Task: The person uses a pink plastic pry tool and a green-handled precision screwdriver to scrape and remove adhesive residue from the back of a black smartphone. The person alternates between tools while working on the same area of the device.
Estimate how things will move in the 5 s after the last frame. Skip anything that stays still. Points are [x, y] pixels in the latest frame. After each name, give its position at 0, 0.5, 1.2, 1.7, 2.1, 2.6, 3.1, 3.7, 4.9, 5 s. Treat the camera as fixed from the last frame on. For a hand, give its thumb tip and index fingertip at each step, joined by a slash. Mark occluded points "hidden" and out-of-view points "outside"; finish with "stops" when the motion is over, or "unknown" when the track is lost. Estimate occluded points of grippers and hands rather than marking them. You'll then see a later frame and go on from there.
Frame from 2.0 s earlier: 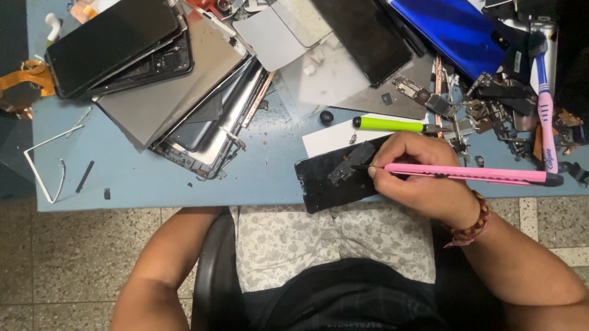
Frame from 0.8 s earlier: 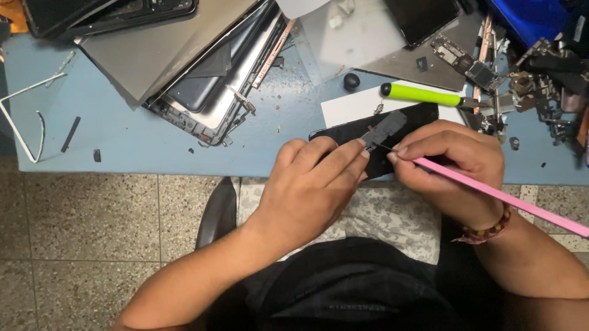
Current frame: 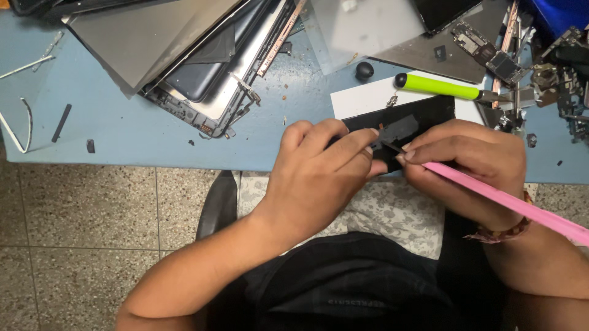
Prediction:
pink utility knife: [497, 196] [510, 268] hidden hidden hidden hidden hidden [485, 232] [495, 172] [495, 173]
small gray phone component: [392, 132] [388, 140] [387, 141] [385, 143] [385, 144] [385, 146] [384, 148] [386, 148] [387, 142] [387, 142]
left hand: [380, 172]/[366, 160] [379, 159]/[375, 123] [377, 159]/[377, 123] [375, 158]/[377, 124] [375, 158]/[378, 125] [374, 158]/[378, 126] [372, 157]/[377, 125] [367, 154]/[380, 117] [364, 153]/[374, 113] [366, 153]/[375, 113]
right hand: [404, 169]/[412, 157] [401, 227]/[407, 217] [395, 115]/[394, 105] [398, 118]/[396, 108] [404, 116]/[402, 107] [412, 122]/[408, 113] [412, 238]/[416, 235] [410, 192]/[425, 186] [420, 158]/[440, 148] [420, 157]/[439, 148]

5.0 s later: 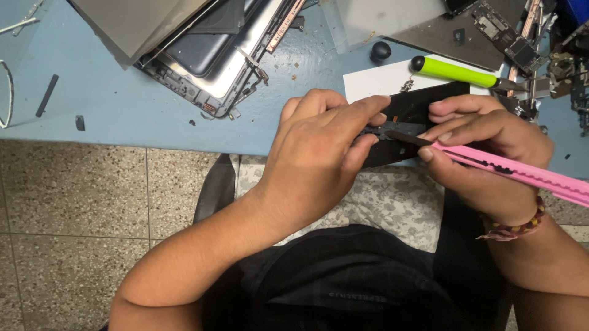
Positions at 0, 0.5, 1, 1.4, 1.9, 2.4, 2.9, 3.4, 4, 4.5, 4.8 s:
pink utility knife: [502, 166] [495, 200] [469, 215] [504, 207] [478, 208] [501, 207] [490, 221] [489, 224] [492, 227] [509, 209] [507, 195]
small gray phone component: [396, 131] [393, 131] [393, 130] [394, 129] [389, 120] [394, 120] [395, 123] [393, 120] [392, 124] stops
left hand: [372, 142]/[384, 100] [372, 145]/[384, 101] [373, 144]/[384, 105] [373, 145]/[383, 106] [385, 170]/[383, 119] [378, 166]/[380, 144] [376, 168]/[375, 150] [379, 169]/[382, 136] [385, 170]/[382, 135] [386, 171]/[382, 138] [386, 171]/[382, 141]
right hand: [425, 149]/[445, 139] [411, 176]/[426, 168] [401, 182]/[409, 174] [423, 160]/[443, 156] [405, 164]/[418, 154] [418, 164]/[432, 151] [404, 175]/[417, 168] [402, 174]/[417, 171] [404, 179]/[420, 175] [413, 176]/[428, 171] [417, 169]/[434, 165]

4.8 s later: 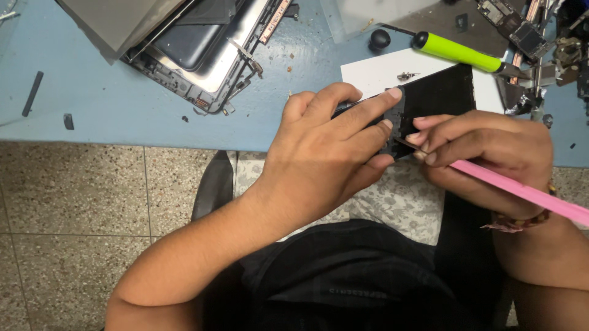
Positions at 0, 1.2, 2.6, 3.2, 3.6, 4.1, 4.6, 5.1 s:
pink utility knife: [511, 187] [499, 216] [467, 225] [453, 226] [449, 225] [444, 224] [452, 223] [449, 224]
left hand: [387, 165]/[382, 134] [389, 162]/[382, 134] [389, 152]/[382, 124] stops
right hand: [419, 161]/[435, 158] [413, 166]/[435, 162] [397, 170]/[414, 164] [402, 165]/[407, 160] [402, 163]/[410, 155] [395, 163]/[401, 158] [394, 165]/[408, 162] [394, 162]/[405, 162]

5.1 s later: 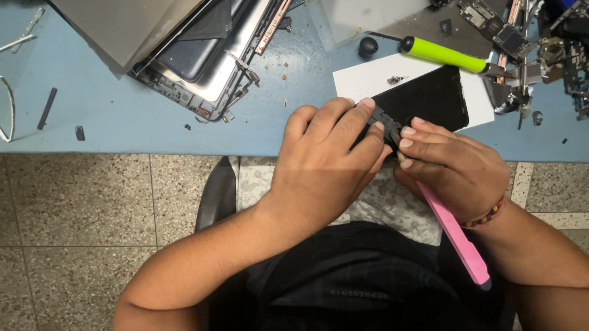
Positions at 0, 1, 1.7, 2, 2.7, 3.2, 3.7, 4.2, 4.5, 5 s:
pink utility knife: [448, 222] [440, 215] [463, 219] [462, 218] [511, 207] [506, 189] [507, 166] [497, 183] [484, 187] [482, 173]
left hand: [385, 152]/[378, 125] [379, 154]/[377, 133] [372, 154]/[378, 135] [372, 156]/[375, 137] [375, 152]/[379, 132] [379, 153]/[377, 139] [374, 153]/[373, 139] [365, 141]/[368, 120] [361, 136]/[366, 116] [371, 156]/[369, 99]
right hand: [392, 163]/[402, 162] [390, 163]/[400, 157] [397, 170]/[407, 164] [395, 168]/[410, 164] [426, 155]/[443, 148] [419, 153]/[430, 148] [413, 143]/[426, 137] [409, 150]/[415, 144] [406, 146]/[415, 140] [396, 143]/[404, 139]

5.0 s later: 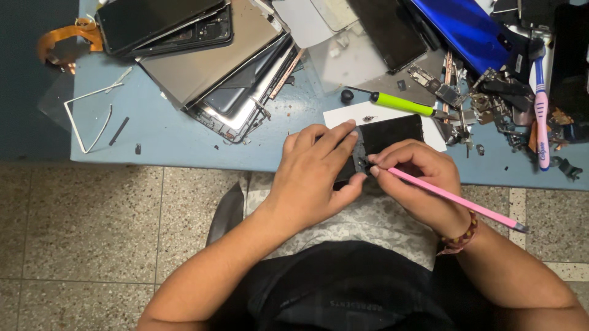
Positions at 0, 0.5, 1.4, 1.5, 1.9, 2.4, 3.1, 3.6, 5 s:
pink utility knife: [448, 195] [438, 250] hidden hidden hidden [432, 214] [474, 222] [461, 180] [465, 168]
left hand: [357, 181]/[353, 135] [356, 181]/[351, 133] [356, 184]/[352, 137] [355, 184]/[352, 137] [348, 179]/[351, 142] [349, 178]/[352, 158] stops
right hand: [378, 172]/[383, 168] [376, 223]/[379, 210] [410, 165]/[416, 163] [410, 165]/[416, 163] [413, 163]/[419, 161] [411, 195]/[416, 191] [398, 207]/[400, 201] [385, 174]/[393, 165] [383, 157]/[399, 157]

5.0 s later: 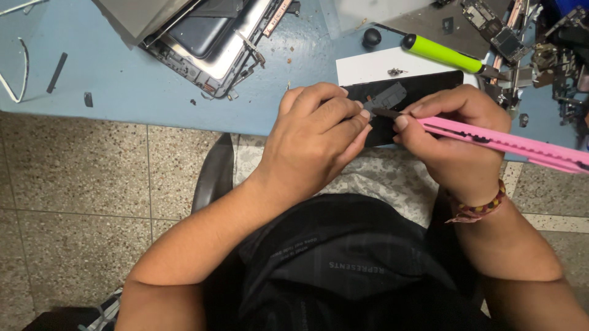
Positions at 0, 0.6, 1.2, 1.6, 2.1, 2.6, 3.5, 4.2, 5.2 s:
pink utility knife: [497, 142] [494, 148] [481, 179] [435, 200] [426, 198] [423, 198] [447, 191] [432, 194] [495, 9]
right hand: [400, 118]/[420, 119] [397, 123]/[413, 121] [388, 128]/[407, 129] [372, 139]/[391, 139] [370, 138]/[388, 140] [369, 138]/[388, 139] [376, 136]/[399, 138] [372, 132]/[393, 139] [470, 44]/[493, 33]

